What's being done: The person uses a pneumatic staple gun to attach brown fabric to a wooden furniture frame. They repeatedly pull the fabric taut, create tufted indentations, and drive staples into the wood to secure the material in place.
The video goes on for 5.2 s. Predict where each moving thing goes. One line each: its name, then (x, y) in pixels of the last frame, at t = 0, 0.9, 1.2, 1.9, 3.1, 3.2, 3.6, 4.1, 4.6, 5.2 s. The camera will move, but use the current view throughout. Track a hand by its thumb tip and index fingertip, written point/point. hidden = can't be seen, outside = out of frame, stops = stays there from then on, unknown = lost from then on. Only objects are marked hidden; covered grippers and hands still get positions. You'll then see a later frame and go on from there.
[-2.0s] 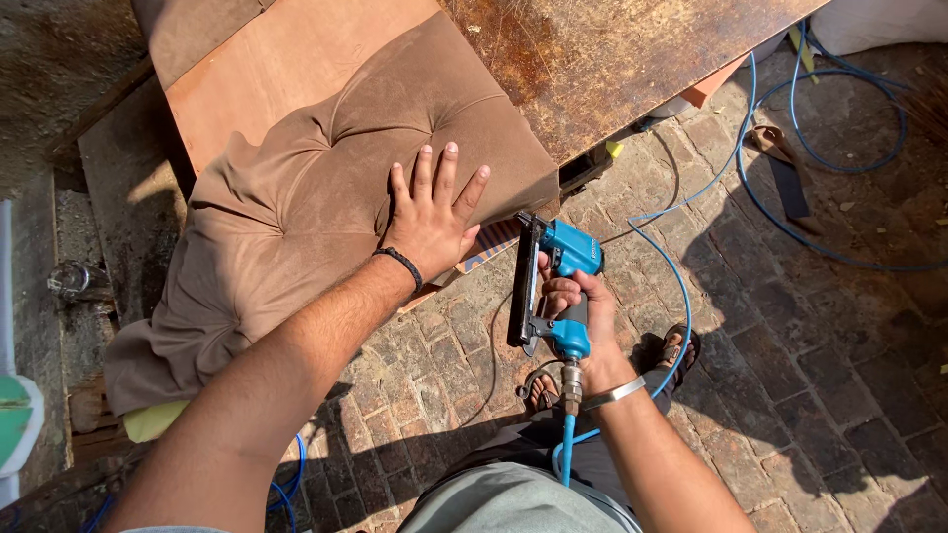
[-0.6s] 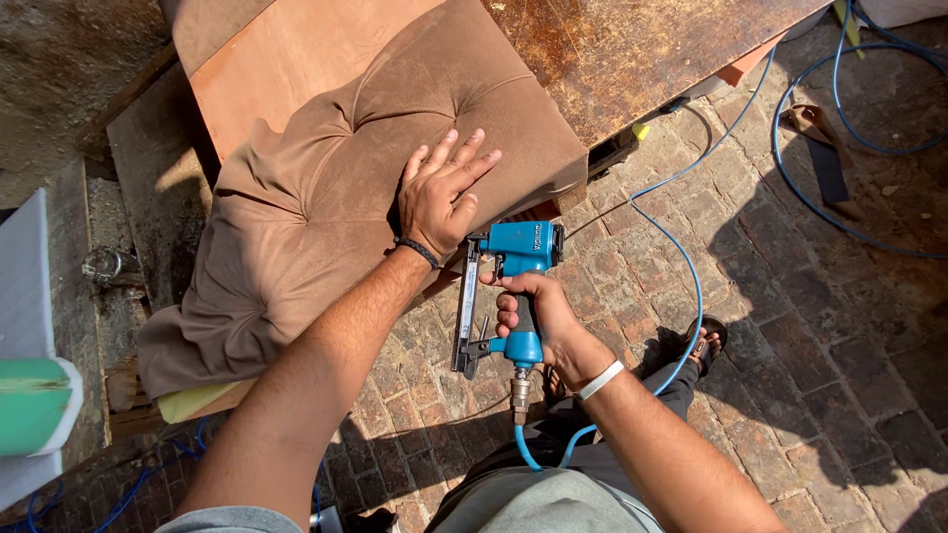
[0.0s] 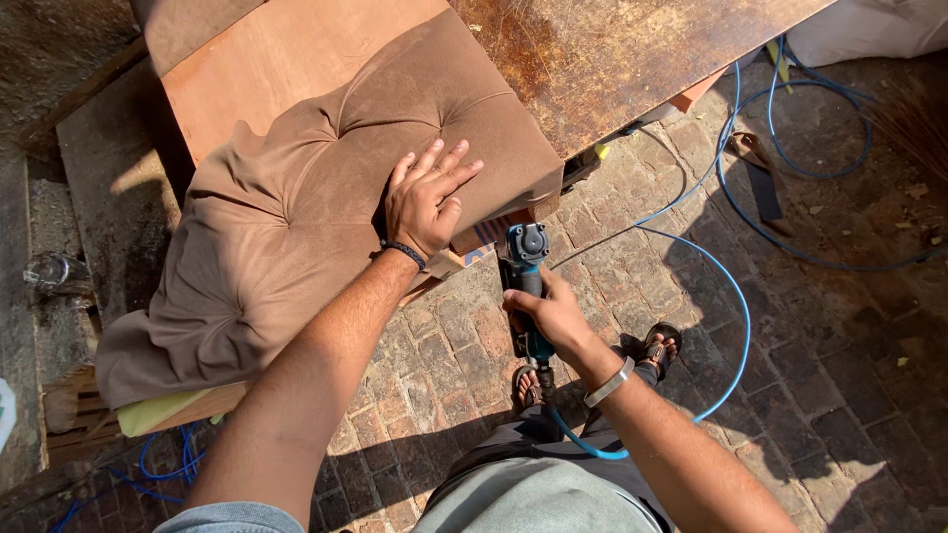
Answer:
blue pneumatic staple gun: (526, 281) (550, 254) (522, 250) (323, 117) (355, 160) stops
brown tufted fabric: (341, 200) (338, 202) (324, 202) (324, 202) (345, 237) (348, 233) (346, 240) (347, 241) (354, 247) (345, 248)
left hand: (451, 204)/(477, 167) (457, 190)/(480, 167) (437, 175)/(458, 153) (108, 334)/(62, 318) (143, 407)/(130, 397) (80, 404)/(46, 394) (250, 305)/(258, 299) (253, 285)/(260, 281) (255, 337)/(259, 324) (263, 368)/(268, 363)
right hand: (507, 288)/(513, 280) (552, 279)/(566, 254) (524, 289)/(530, 242) (355, 166)/(327, 121) (283, 369)/(282, 388) (284, 367)/(282, 386) (253, 358)/(262, 345) (253, 360)/(251, 350) (286, 373)/(287, 372) (288, 387)/(286, 369)

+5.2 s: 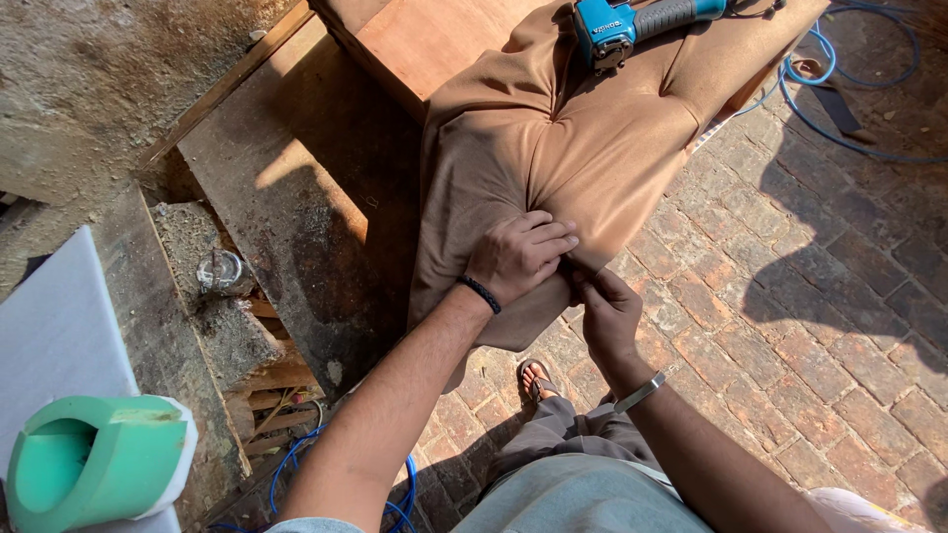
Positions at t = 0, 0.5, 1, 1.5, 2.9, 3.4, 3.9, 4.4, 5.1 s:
blue pneumatic staple gun: (644, 21) (644, 21) (644, 21) (644, 21) (641, 153) (595, 312) (577, 322) (668, 264) (668, 223)
brown tufted fabric: (563, 155) (558, 149) (556, 150) (552, 149) (566, 125) (561, 146) (552, 152) (564, 137) (560, 138)
left hand: (557, 254)/(570, 242) (552, 253)/(561, 243) (516, 271)/(546, 245) (543, 259)/(510, 184) (540, 257)/(507, 183) (537, 261)/(514, 190) (537, 260)/(515, 190) (580, 183)/(568, 128) (589, 162)/(586, 125)
right hand: (576, 273)/(572, 256) (564, 255)/(553, 271) (552, 272)/(555, 294) (529, 255)/(528, 272) (630, 181)/(640, 150) (588, 315)/(579, 318) (565, 321)/(554, 313) (647, 249)/(640, 250) (620, 217)/(637, 216)

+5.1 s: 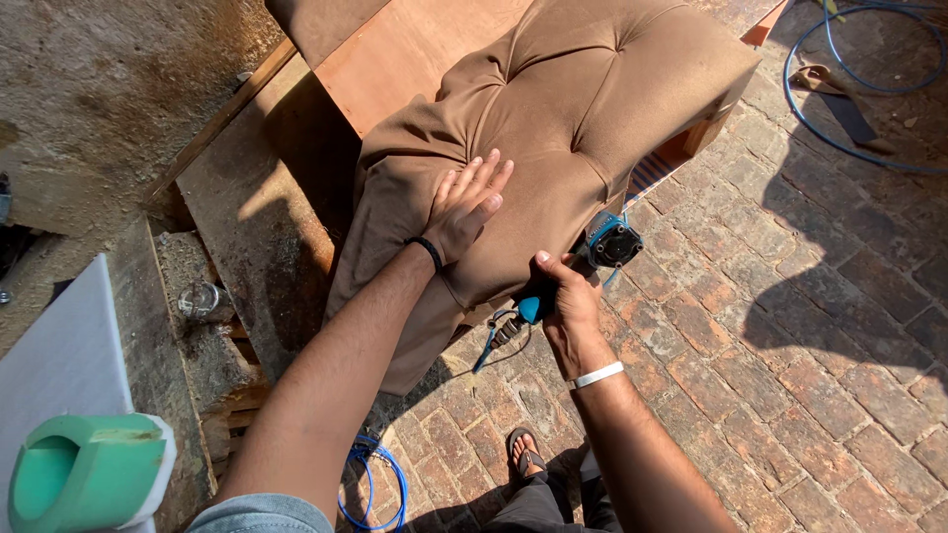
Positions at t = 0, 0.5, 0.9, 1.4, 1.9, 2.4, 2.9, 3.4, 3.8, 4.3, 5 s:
blue pneumatic staple gun: (581, 264) (578, 256) (582, 256) (592, 288) (577, 311) (606, 307) (614, 280) (618, 260) (621, 281) (619, 287) (538, 328)
left hand: (505, 201)/(510, 161) (551, 262)/(574, 217) (544, 231)/(545, 174) (539, 259)/(573, 221) (537, 267)/(571, 212) (555, 205)/(563, 160) (562, 227)/(600, 176) (569, 230)/(595, 172) (553, 201)/(573, 166) (509, 228)/(518, 180) (508, 281)/(512, 222)
right hand: (541, 255)/(562, 253) (545, 255)/(553, 239) (537, 250)/(547, 258) (558, 293)/(563, 294) (555, 325)/(553, 307) (587, 328)/(604, 315) (609, 320)/(617, 254) (618, 289)/(620, 244) (623, 262)/(619, 280) (595, 302)/(593, 299) (547, 360)/(537, 299)

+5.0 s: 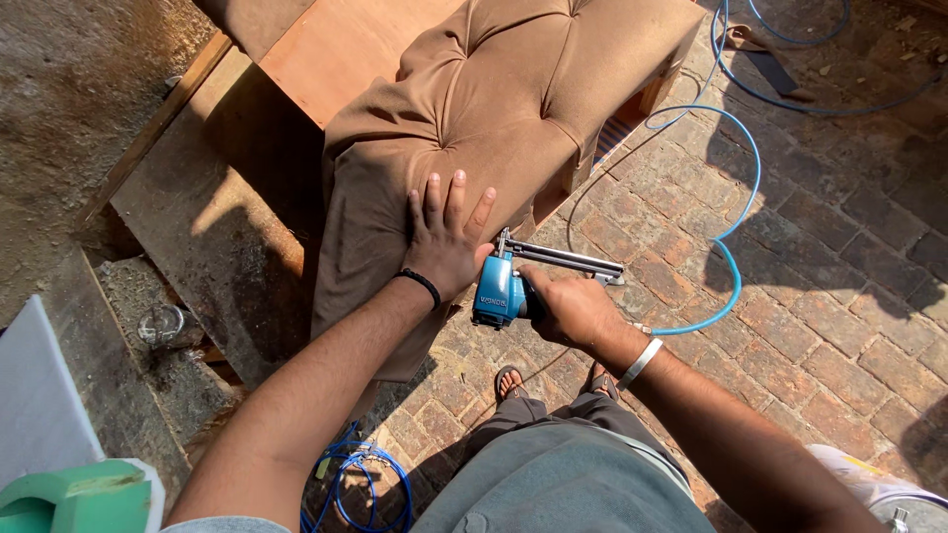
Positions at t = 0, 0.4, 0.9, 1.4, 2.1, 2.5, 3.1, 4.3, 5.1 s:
blue pneumatic staple gun: (530, 289) (533, 306) (522, 301) (595, 308) (662, 62) outside outside outside outside
brown tufted fabric: (474, 148) (473, 155) (471, 158) (468, 141) (462, 138) (462, 138) (436, 137) (362, 255) (343, 247)
padded wooden furniture frame: (353, 47) (353, 47) (353, 47) (353, 47) (353, 47) (353, 47) (353, 47) (374, 64) (372, 79)
left hand: (492, 250)/(490, 191) (476, 232)/(488, 193) (471, 233)/(486, 193) (461, 206)/(458, 169) (522, 105)/(473, 58) (520, 53)/(474, 18) (527, 64)/(478, 57) (372, 236)/(312, 261) (355, 172)/(331, 177)
right hand: (541, 319)/(524, 263) (517, 319)/(527, 311) (520, 277)/(503, 298) (563, 307)/(592, 321) (653, 102)/(658, 75) outside outside (501, 74)/(485, 98) (360, 154)/(363, 155)

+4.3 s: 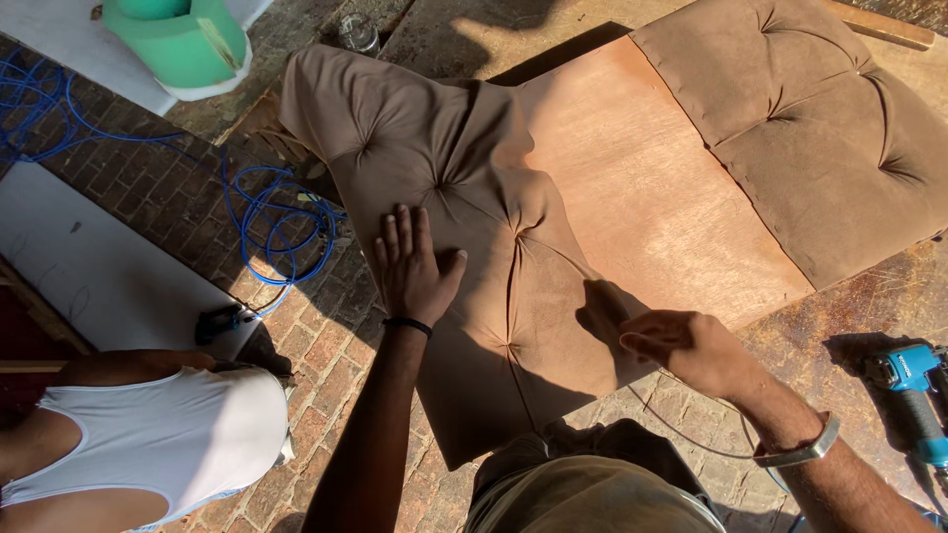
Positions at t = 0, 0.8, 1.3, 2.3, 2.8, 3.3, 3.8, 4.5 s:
blue pneumatic staple gun: (915, 400) (915, 400) (915, 400) (915, 400) (915, 400) (946, 404) (899, 395) (589, 168)
brown tufted fabric: (452, 237) (452, 220) (454, 222) (454, 228) (447, 235) (433, 228) (437, 234) (453, 221)
left hand: (456, 256)/(415, 211) (510, 225)/(497, 205) (533, 220)/(524, 214) (551, 244)/(532, 207) (555, 259)/(541, 219) (542, 270)/(536, 232) (538, 254)/(531, 216) (565, 246)/(543, 204)
right hand: (653, 353)/(627, 336) (540, 215)/(541, 217) (545, 219)/(537, 217) (554, 206)/(549, 205) (593, 221)/(598, 209) (869, 399)/(941, 381) (843, 398)/(867, 405) (605, 191)/(619, 187)

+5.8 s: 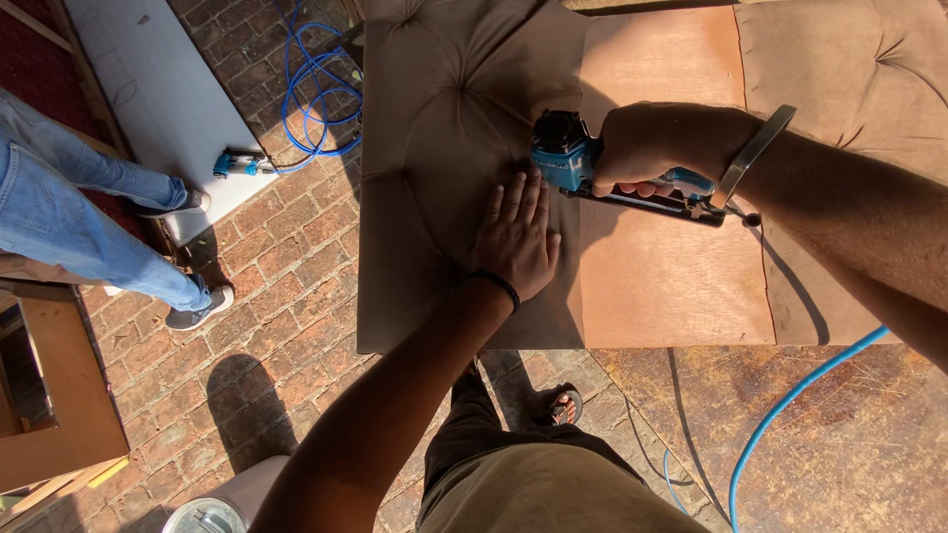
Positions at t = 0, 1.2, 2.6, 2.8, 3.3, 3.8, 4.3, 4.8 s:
blue pneumatic staple gun: (607, 166) (584, 241) (707, 336) (701, 358) (697, 369) (710, 527) outside outside
brown tufted fabric: (467, 148) (454, 163) (475, 170) (468, 177) (479, 212) (618, 386) (598, 365) outside
padded wooden furniture frame: (667, 192) (667, 192) (668, 179) (668, 195) (705, 205) (892, 370) (851, 353) (872, 506)
left hand: (556, 236)/(541, 180) (562, 281)/(544, 236) (402, 209)/(382, 179) (393, 212)/(399, 197) (409, 257)/(428, 249) outside (448, 226)/(436, 205) outside/(480, 514)
right hand: (605, 193)/(636, 197) (602, 258)/(626, 256) (678, 341)/(702, 331) (670, 359)/(689, 380) (656, 353)/(682, 330) (661, 503)/(694, 482) (560, 527)/(609, 498) outside

